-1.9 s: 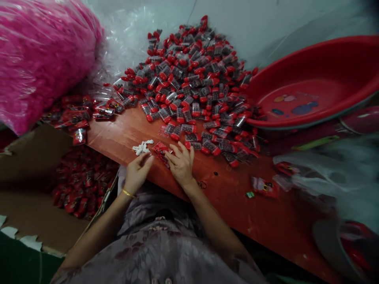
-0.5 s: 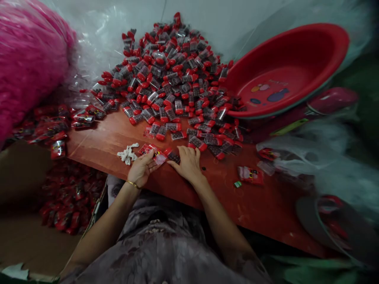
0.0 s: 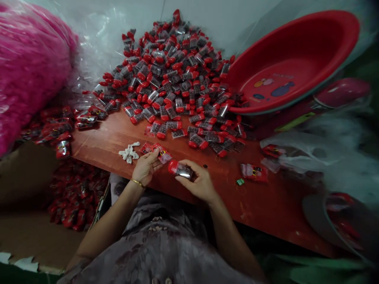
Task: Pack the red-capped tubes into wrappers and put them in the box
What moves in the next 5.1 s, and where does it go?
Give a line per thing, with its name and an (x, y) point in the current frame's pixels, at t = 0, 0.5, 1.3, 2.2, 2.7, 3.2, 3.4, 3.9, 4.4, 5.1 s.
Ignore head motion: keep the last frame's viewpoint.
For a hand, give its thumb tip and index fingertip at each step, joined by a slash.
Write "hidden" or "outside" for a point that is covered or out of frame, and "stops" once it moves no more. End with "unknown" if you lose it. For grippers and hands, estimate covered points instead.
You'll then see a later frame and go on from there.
red-capped tube: (181, 170) (180, 168) (177, 164) (125, 161) hidden hidden hidden hidden hidden hidden
red printed wrapper: (162, 155) (164, 155) (166, 156) (124, 161) hidden hidden hidden hidden hidden hidden
red-capped tube: (198, 141) (198, 141) (198, 141) (198, 141) (198, 141) (198, 141) (198, 141) (198, 141) (195, 138) (189, 160)
red printed wrapper: hidden (150, 150) (150, 150) (150, 150) (150, 153) (161, 150) (179, 152) (189, 157) (181, 152) (178, 160)
left hand: (161, 148)/(158, 153) (170, 154)/(165, 156) (176, 154)/(174, 157) (135, 164)/(138, 165) (85, 183)/(87, 179) (162, 151)/(160, 150) (175, 151)/(172, 151) (186, 154)/(180, 156) (179, 153)/(169, 155) (176, 159)/(169, 159)
right hand: (177, 176)/(178, 164) (175, 174)/(176, 164) (171, 168)/(174, 155) (176, 153)/(180, 148) (151, 152)/(148, 149) (161, 156)/(159, 148) (175, 155)/(174, 150) (184, 158)/(180, 160) (196, 144)/(201, 134) (207, 162)/(192, 153)

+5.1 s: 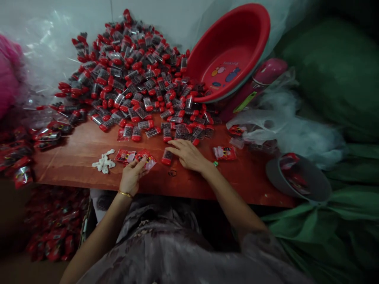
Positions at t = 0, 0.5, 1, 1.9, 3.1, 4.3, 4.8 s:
red-capped tube: (168, 156) (168, 162) (166, 175) (165, 168) (144, 164) hidden hidden
red printed wrapper: (146, 160) (144, 161) (146, 162) (148, 160) (133, 162) hidden hidden
left hand: (148, 159)/(144, 160) (147, 158)/(144, 162) (151, 160)/(150, 164) (161, 166)/(157, 167) (151, 170)/(152, 172) (40, 213)/(52, 203) (76, 187)/(78, 184)
right hand: (181, 154)/(167, 149) (170, 167)/(168, 158) (167, 181)/(165, 170) (161, 170)/(161, 162) (143, 176)/(154, 180) (156, 147)/(163, 135) (128, 160)/(125, 158)

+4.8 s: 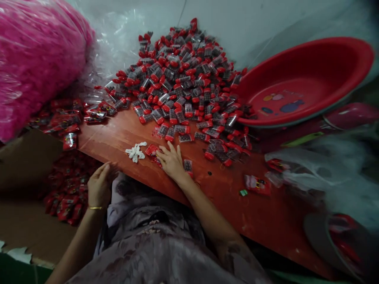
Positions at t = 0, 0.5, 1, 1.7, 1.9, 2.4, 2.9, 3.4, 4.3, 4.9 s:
red-capped tube: (188, 166) hidden hidden (188, 170) (188, 171) (190, 186) (184, 182) (183, 173) (187, 165) (178, 161)
red printed wrapper: (155, 153) (161, 157) (170, 157) (169, 163) (168, 164) (175, 165) (178, 172) (177, 160) (183, 156) (174, 153)
left hand: (112, 164)/(112, 163) (167, 154)/(166, 156) (173, 157)/(171, 160) (171, 158)/(167, 160) (169, 160)/(165, 164) (176, 160)/(172, 164) (179, 165)/(176, 166) (181, 166)/(176, 165) (188, 169)/(187, 168) (184, 159)/(186, 162)
right hand: (157, 156)/(154, 152) (167, 160)/(165, 152) (176, 158)/(173, 165) (199, 173)/(184, 163) (194, 175)/(183, 163) (191, 191)/(186, 189) (185, 185)/(182, 187) (183, 175)/(179, 175) (188, 171)/(184, 174) (182, 170)/(178, 170)

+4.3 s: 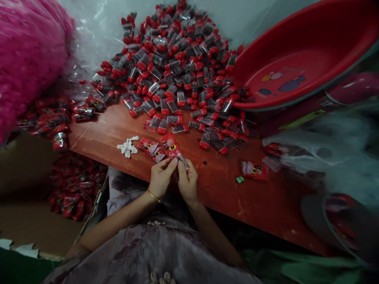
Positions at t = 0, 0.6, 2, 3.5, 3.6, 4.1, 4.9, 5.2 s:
red-capped tube: (178, 157) (168, 153) (163, 156) hidden hidden hidden hidden hidden
red printed wrapper: (172, 148) (161, 145) (162, 155) hidden hidden hidden hidden hidden
red printed wrapper: (150, 148) (150, 148) (150, 148) (150, 148) (140, 148) (137, 149) (145, 135) (149, 134)
left hand: (178, 160)/(179, 159) (173, 150)/(176, 154) (173, 164)/(175, 165) (97, 162)/(100, 159) (128, 162)/(128, 158) (142, 155)/(142, 150) (150, 135)/(149, 143) (153, 141)/(151, 144)
right hand: (180, 162)/(176, 166) (172, 162)/(170, 163) (162, 171)/(169, 154) (161, 148)/(164, 137) (153, 148)/(151, 139) (153, 150)/(151, 147) (153, 142)/(155, 136) (161, 135)/(157, 139)

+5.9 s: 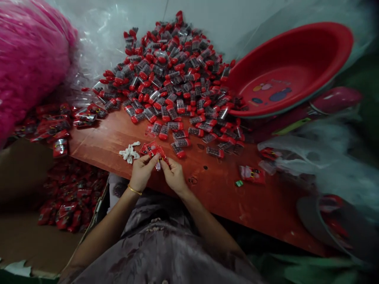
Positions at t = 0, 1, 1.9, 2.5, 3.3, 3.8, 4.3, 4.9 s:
red-capped tube: (178, 150) (178, 159) (179, 183) (179, 177) (174, 172) stops
red printed wrapper: (158, 154) (159, 164) (163, 164) (163, 162) (159, 158) (163, 161) (167, 163) (168, 158)
left hand: (160, 156)/(162, 156) (160, 158)/(156, 165) (166, 160)/(162, 166) (171, 166)/(169, 166) (169, 161)/(166, 165) (168, 160)/(165, 161) (164, 158)/(161, 161) (175, 162)/(170, 165)
right hand: (160, 161)/(158, 167) (180, 160)/(173, 155) (175, 187)/(174, 173) (173, 180)/(173, 168) (168, 176)/(169, 164) (170, 177)/(169, 167) (171, 176)/(174, 161) (170, 174)/(174, 160)

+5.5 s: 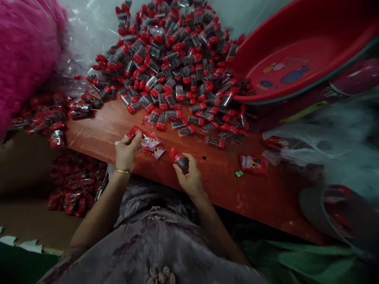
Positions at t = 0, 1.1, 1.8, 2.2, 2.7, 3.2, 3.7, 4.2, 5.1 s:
red-capped tube: (180, 161) (171, 170) (178, 175) (177, 172) (171, 162) (170, 157) (156, 157) hidden hidden
red printed wrapper: (135, 134) (176, 146) (170, 157) (169, 156) (165, 153) (163, 153) (154, 156) hidden hidden
left hand: (144, 134)/(140, 136) (180, 141)/(177, 146) (173, 150)/(171, 153) (175, 163)/(173, 160) (176, 159)/(173, 161) (176, 158)/(173, 170) (167, 163)/(168, 170) (70, 176)/(79, 170) (155, 141)/(157, 145)
right hand: (176, 166)/(182, 154) (171, 179)/(164, 167) (181, 169)/(177, 178) (181, 167)/(177, 178) (177, 159)/(175, 171) (176, 161)/(173, 166) (161, 167)/(169, 174) (162, 140)/(159, 130) (163, 153)/(166, 137)

